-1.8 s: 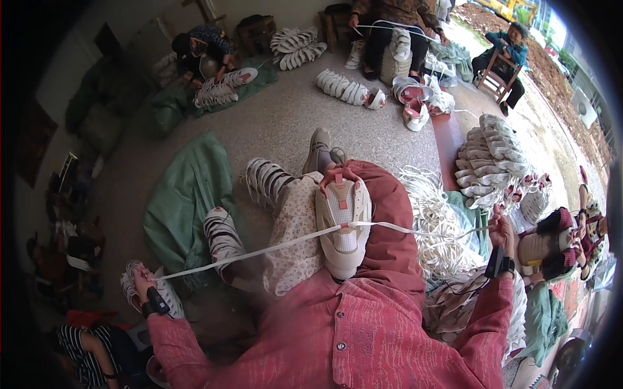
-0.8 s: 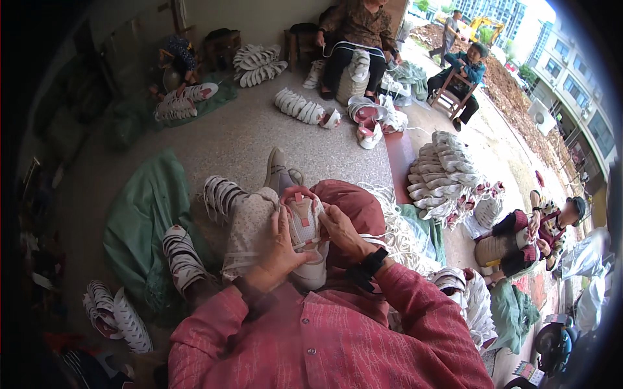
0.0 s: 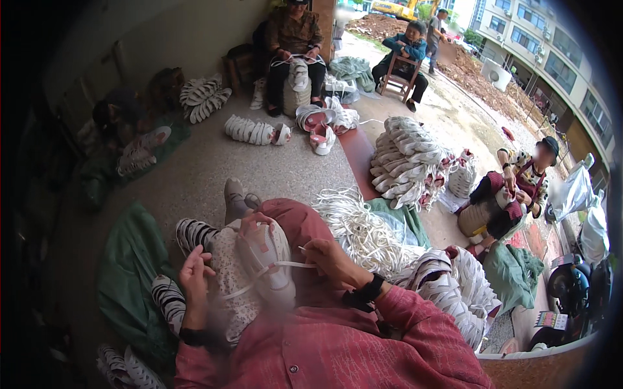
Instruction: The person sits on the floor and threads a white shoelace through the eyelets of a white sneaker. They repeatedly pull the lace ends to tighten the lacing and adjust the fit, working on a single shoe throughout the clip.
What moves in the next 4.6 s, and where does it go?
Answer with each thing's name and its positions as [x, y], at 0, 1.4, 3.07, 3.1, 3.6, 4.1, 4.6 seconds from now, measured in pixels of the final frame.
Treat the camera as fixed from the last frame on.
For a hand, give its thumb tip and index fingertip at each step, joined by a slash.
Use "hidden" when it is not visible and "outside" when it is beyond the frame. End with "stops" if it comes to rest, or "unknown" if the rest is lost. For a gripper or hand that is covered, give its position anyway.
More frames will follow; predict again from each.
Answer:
left hand: [201, 259]/[200, 247] [127, 316]/[133, 314] [274, 264]/[276, 268] [274, 265]/[275, 268] [272, 264]/[271, 262] [260, 263]/[265, 261] [280, 293]/[286, 288]
right hand: [307, 251]/[306, 253] [456, 207]/[450, 205] [282, 258]/[281, 248] [282, 260]/[279, 249] [286, 261]/[284, 254] [278, 258]/[284, 253] [272, 269]/[270, 264]

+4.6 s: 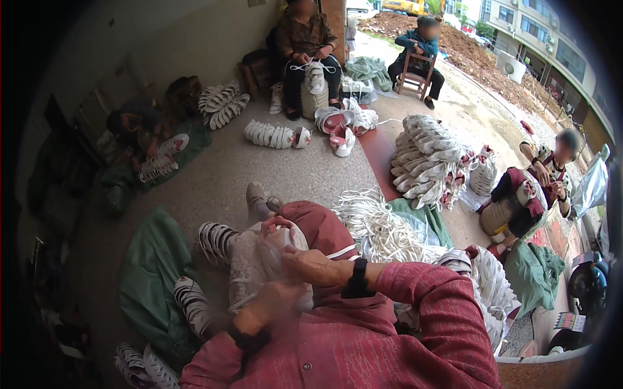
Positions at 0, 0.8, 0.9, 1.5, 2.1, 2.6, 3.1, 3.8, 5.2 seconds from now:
white flat shoelace: [291, 272] [294, 267] [292, 269] [289, 271] [288, 270] [286, 271] [290, 270] [300, 267] [276, 273]
left hand: [300, 293]/[306, 288] [257, 263]/[262, 264] [271, 273]/[275, 279] [281, 272]/[279, 277] [280, 269]/[275, 255] [283, 273]/[277, 266] [283, 273]/[274, 269] [302, 261]/[292, 256] [251, 250]/[261, 243]
right hand: [292, 270]/[290, 264] [352, 213]/[349, 198] [313, 245]/[308, 233] [301, 274]/[296, 265] [301, 253]/[297, 247] [287, 263]/[282, 263] [295, 264]/[283, 263] [314, 253]/[316, 251] [266, 248]/[260, 242]

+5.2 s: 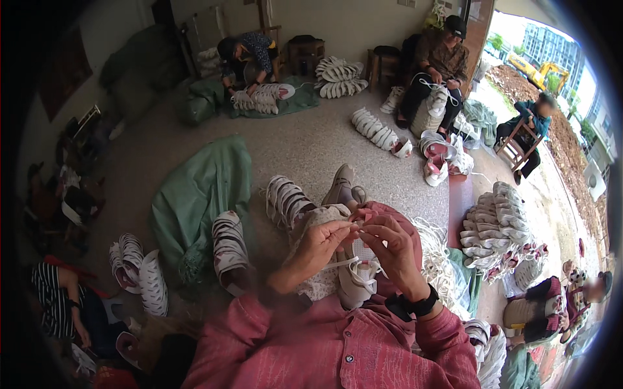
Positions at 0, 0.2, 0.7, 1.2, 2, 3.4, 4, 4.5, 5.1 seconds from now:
white flat shoelace: [358, 263] [357, 262] [358, 261] [375, 256] [373, 261] [394, 245] [374, 249] [404, 267] [378, 247]
left hand: [347, 230]/[356, 228] [349, 229]/[357, 228] [352, 237]/[350, 240] [362, 304]/[369, 285] [361, 306]/[371, 283] [391, 244]/[389, 250] [382, 187]/[370, 201] [444, 260]/[423, 271] [222, 151]/[240, 163]
right hand: [365, 236]/[363, 228] [361, 231]/[359, 225] [361, 227]/[356, 225] [447, 140]/[441, 141] [488, 119]/[481, 121] unknown

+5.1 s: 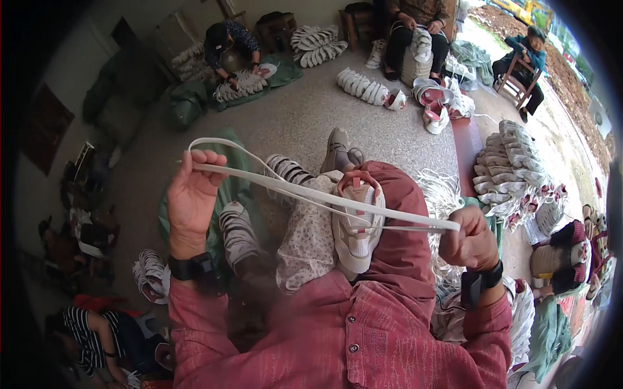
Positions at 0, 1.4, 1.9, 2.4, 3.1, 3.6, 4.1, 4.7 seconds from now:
white flat shoelace: [350, 216] [372, 224] [372, 230] [373, 233] [370, 233] [371, 230] [344, 219] [353, 221]
left hand: [181, 154]/[199, 159] [350, 214]/[352, 206] [373, 221]/[374, 217] [374, 222]/[375, 219] [371, 221]/[375, 212] [365, 209]/[362, 207] [216, 198]/[212, 189] [342, 209]/[330, 207]
right hand: [456, 247]/[456, 250] [504, 188]/[500, 187] [390, 230]/[390, 229] [381, 229]/[383, 235] [387, 225]/[385, 215] [394, 229]/[388, 218] [385, 216]/[381, 211] [387, 232]/[383, 223]

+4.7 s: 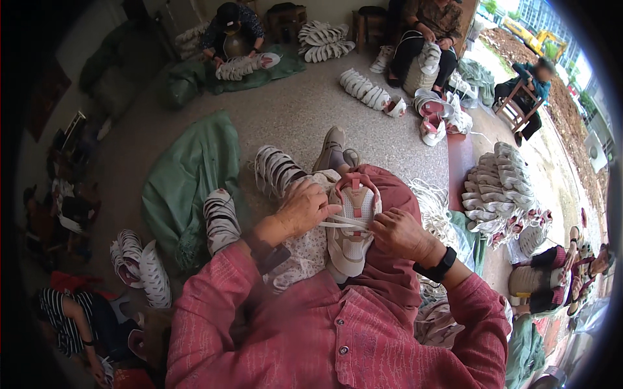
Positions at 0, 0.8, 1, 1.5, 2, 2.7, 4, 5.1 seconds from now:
white flat shoelace: [346, 224] [352, 220] [348, 215] [353, 224] [351, 226] [348, 227] [348, 224] [359, 229]
left hand: [337, 209]/[323, 206] [343, 194]/[328, 202] [333, 181]/[325, 182] [260, 195]/[274, 192] [154, 213]/[160, 205] [336, 217]/[339, 210] [329, 220]/[329, 220] [339, 224]/[334, 217]
right hand: [379, 237]/[377, 229] [381, 226]/[376, 213] [369, 221]/[370, 211] [460, 217]/[455, 214] [478, 263]/[480, 264] [350, 235]/[357, 234] [358, 230]/[356, 220] [349, 242]/[347, 227]

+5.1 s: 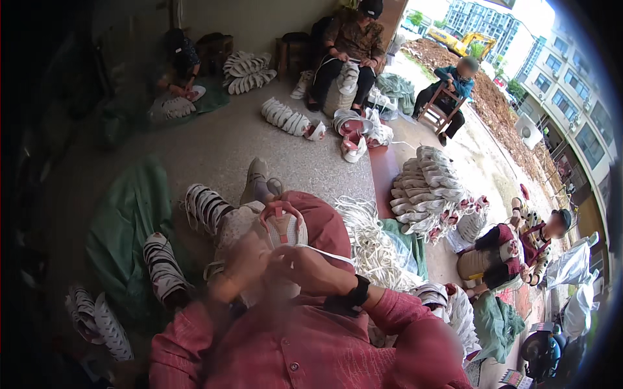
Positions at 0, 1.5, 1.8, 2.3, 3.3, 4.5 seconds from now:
white flat shoelace: [287, 253] [293, 243] [287, 242] [297, 242] [288, 245] [289, 244]
left hand: [268, 251]/[263, 246] [287, 259]/[280, 248] [278, 261]/[274, 255] [276, 261]/[286, 250] [165, 209]/[177, 211] [135, 226]/[149, 213]
right hand: [279, 266]/[275, 253] [324, 198]/[324, 202] [323, 182]/[320, 185] [451, 175]/[452, 174] [442, 191]/[439, 187] [444, 200]/[440, 194]

